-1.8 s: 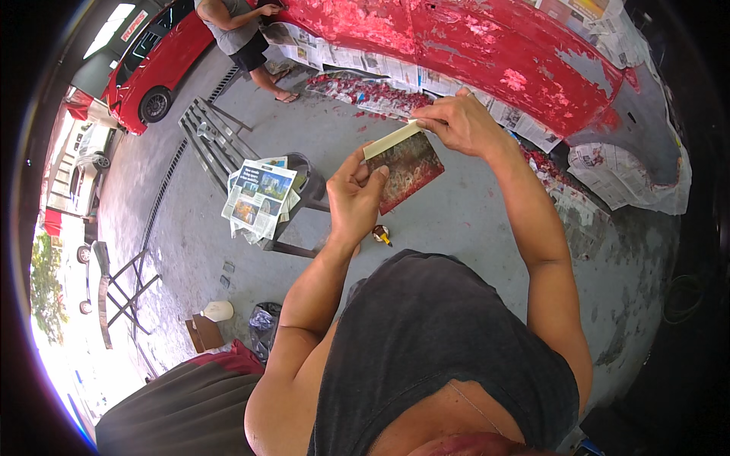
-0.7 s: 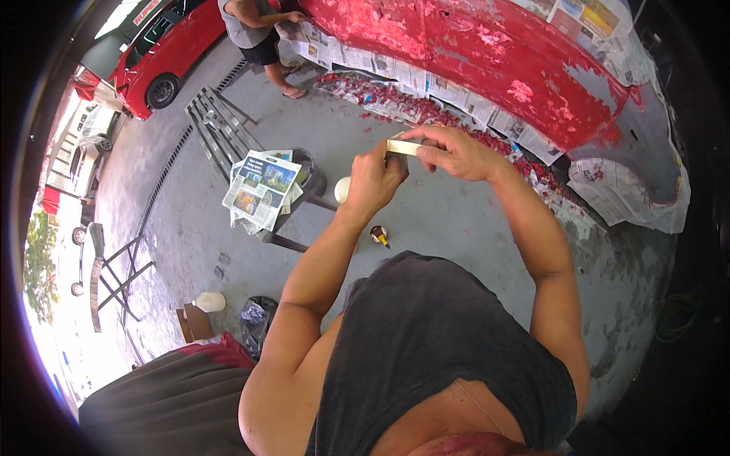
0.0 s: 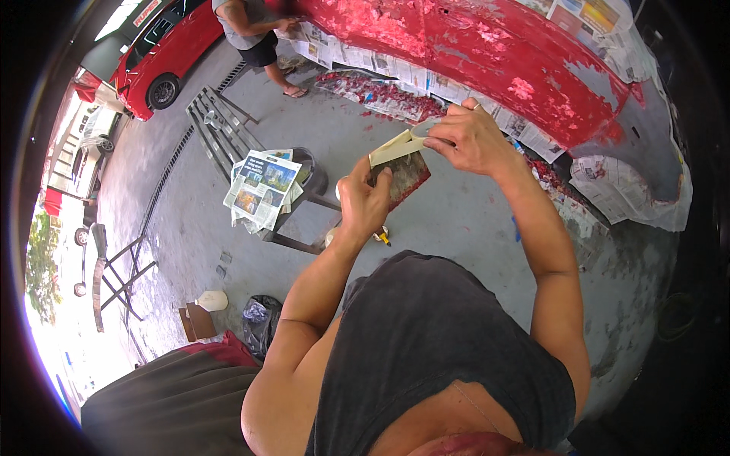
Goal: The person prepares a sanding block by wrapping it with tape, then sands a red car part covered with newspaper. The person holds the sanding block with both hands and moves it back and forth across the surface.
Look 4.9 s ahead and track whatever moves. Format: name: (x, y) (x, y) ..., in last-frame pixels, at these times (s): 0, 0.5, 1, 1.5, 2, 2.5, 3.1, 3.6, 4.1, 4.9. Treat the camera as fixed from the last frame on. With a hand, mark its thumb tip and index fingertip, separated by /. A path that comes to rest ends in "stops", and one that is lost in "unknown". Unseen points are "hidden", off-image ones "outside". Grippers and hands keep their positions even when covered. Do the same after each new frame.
paint-stained rectangular scraper plate: (400, 171) (382, 172) (376, 168) (388, 173) (392, 173) (392, 174) (402, 185) (409, 194) (420, 202) (423, 198)
roll of masking tape: (430, 132) (416, 148) (404, 163) (428, 131) (428, 125) (425, 126) (445, 161) hidden hidden hidden
left hand: (385, 171)/(382, 154) (369, 173)/(364, 154) (362, 166)/(363, 149) (371, 170)/(371, 156) (375, 170)/(375, 156) (374, 173)/(375, 155) (378, 168)/(384, 157) (387, 167)/(392, 169) (421, 171)/(418, 175) (419, 164)/(422, 167)
right hand: (430, 143)/(440, 140) (441, 135)/(446, 128) (404, 185)/(411, 173) (428, 142)/(427, 137) (427, 133)/(423, 128) (426, 132)/(418, 122) (427, 150)/(427, 158) (438, 163)/(445, 166) (443, 168)/(448, 173) (451, 167)/(455, 169)

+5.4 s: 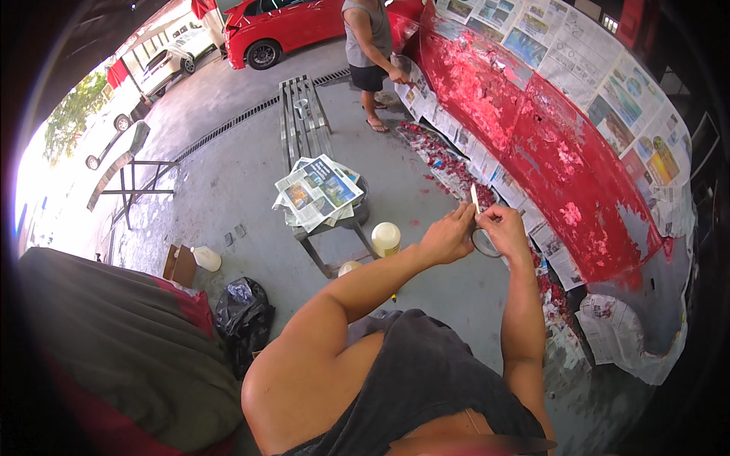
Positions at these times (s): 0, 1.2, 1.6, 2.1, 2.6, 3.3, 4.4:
paint-stained rectangular scraper plate: (474, 217) (474, 218) (468, 220) (472, 224) (475, 237) (471, 260) (483, 225)
roll of masking tape: (488, 241) (512, 201) (515, 201) (516, 196) (519, 228) (514, 254) (499, 248)
left hand: (467, 241)/(472, 205) (466, 199)/(472, 193) (456, 206)/(464, 200) (460, 213)/(465, 205) (458, 215)/(470, 212) (476, 234)/(471, 237) (476, 246)/(487, 218)
right hand: (478, 218)/(482, 219) (503, 218)/(511, 214) (509, 210)/(513, 209) (507, 204)/(507, 202) (513, 223)/(505, 210) (508, 245)/(503, 242) (492, 237)/(489, 226)

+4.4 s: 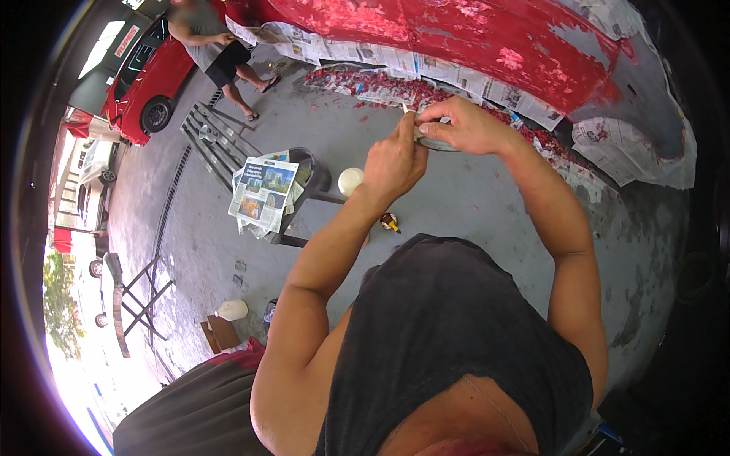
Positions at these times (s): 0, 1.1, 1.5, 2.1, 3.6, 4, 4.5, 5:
paint-stained rectangular scraper plate: (408, 123) (415, 145) (412, 143) (414, 147) (415, 158) (418, 151) (411, 165) (399, 151)
roll of masking tape: (437, 137) (440, 94) (446, 99) (444, 94) (456, 136) (438, 137) (415, 139) (427, 112)
left hand: (415, 148)/(408, 115) (396, 147)/(391, 124) (395, 149)/(388, 124) (388, 149)/(384, 127) (388, 122)/(395, 128) (428, 148)/(401, 113) (397, 150)/(387, 121) (386, 142)/(376, 127)
right hand: (421, 131)/(412, 122) (439, 110)/(444, 105) (445, 109)/(446, 103) (436, 103)/(438, 98) (437, 118)/(432, 120) (416, 122)/(416, 123) (431, 144)/(418, 133) (438, 136)/(444, 129)

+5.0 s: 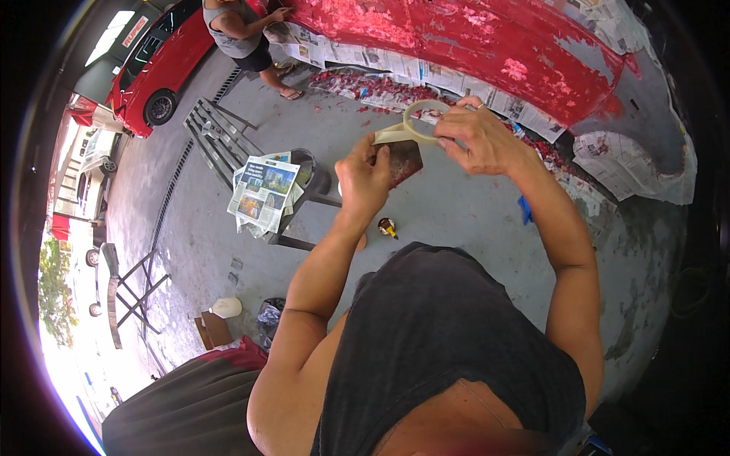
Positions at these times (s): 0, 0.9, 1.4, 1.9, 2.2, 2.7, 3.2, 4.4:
paint-stained rectangular scraper plate: (399, 158) (398, 152) (394, 153) (391, 157) (393, 157) (394, 154) (399, 158) (402, 143)
roll of masking tape: (429, 121) (428, 110) (423, 110) (426, 113) (426, 114) (428, 112) (445, 129) (403, 134)
left hand: (387, 149)/(378, 134) (376, 149)/(368, 139) (371, 147)/(363, 139) (363, 147)/(359, 135) (366, 147)/(361, 134) (368, 147)/(362, 135) (364, 141)/(368, 136) (390, 145)/(383, 141)
right hand: (439, 145)/(445, 139) (419, 117)/(418, 108) (413, 115)/(410, 108) (415, 116)/(410, 113) (420, 117)/(416, 111) (419, 116)/(414, 109) (427, 122)/(426, 123) (407, 135)/(389, 122)

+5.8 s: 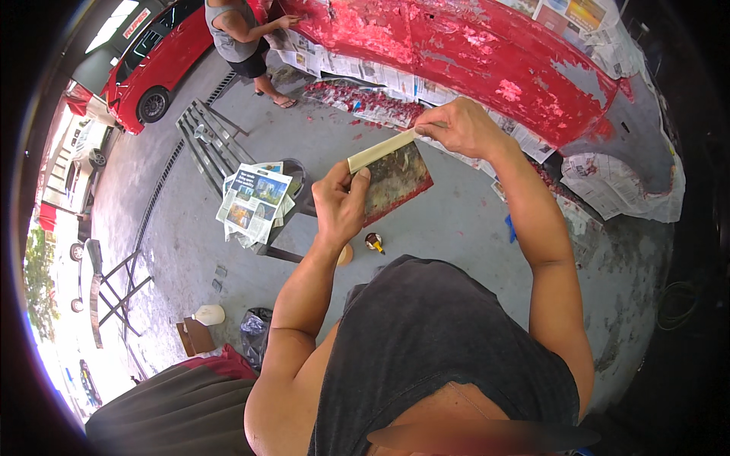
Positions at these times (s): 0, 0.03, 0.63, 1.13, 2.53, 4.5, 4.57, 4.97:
paint-stained rectangular scraper plate: (390, 177) (390, 176) (388, 174) (402, 178) (395, 176) (397, 200) stops
roll of masking tape: (431, 128) (431, 127) (440, 142) (445, 151) (426, 131) (436, 162) (436, 163) (442, 174)
left hand: (363, 169)/(364, 165) (363, 170)/(364, 166) (352, 161)/(364, 151) (359, 158)/(371, 160) (375, 165)/(372, 164) (416, 172)/(413, 167) stops
right hand: (420, 130)/(419, 125) (421, 130)/(420, 125) (429, 140)/(410, 137) (428, 147)/(426, 149) (422, 142)/(418, 121) (425, 173)/(417, 162) (426, 176)/(420, 166) (429, 178)/(432, 176)

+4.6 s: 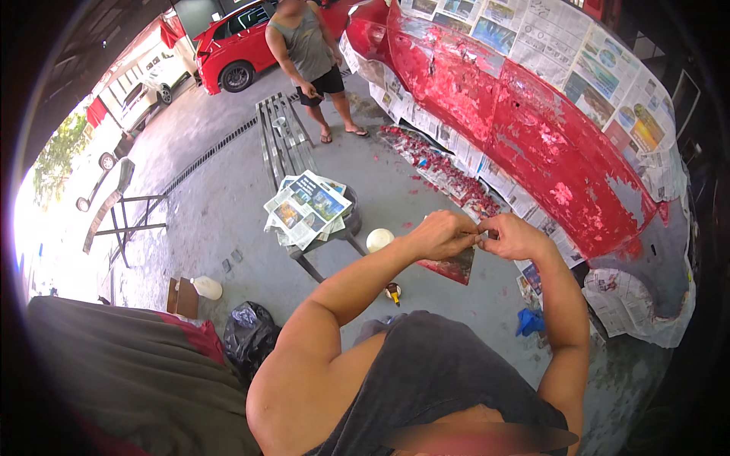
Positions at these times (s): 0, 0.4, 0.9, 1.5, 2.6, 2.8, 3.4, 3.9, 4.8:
paint-stained rectangular scraper plate: (449, 258) (447, 261) (423, 221) (461, 237) (469, 248) (471, 241) (464, 249) (468, 250) (470, 230)
roll of masking tape: (492, 237) (494, 248) (528, 219) (506, 188) (509, 200) (515, 197) (519, 196) (504, 207) (513, 204)
left hand: (475, 241)/(472, 236) (475, 238)/(472, 237) (432, 185)/(430, 192) (466, 207)/(462, 182) (468, 230)/(467, 224) (462, 220)/(463, 213) (464, 219)/(455, 222) (463, 237)/(468, 230) (458, 220)/(454, 216)
right hand: (480, 245)/(477, 235) (483, 247)/(484, 247) (530, 201)/(527, 195) (474, 220)/(475, 208) (493, 226)/(495, 226) (497, 219)/(497, 219) (492, 228)/(493, 218) (489, 242)/(493, 237) (497, 231)/(501, 224)

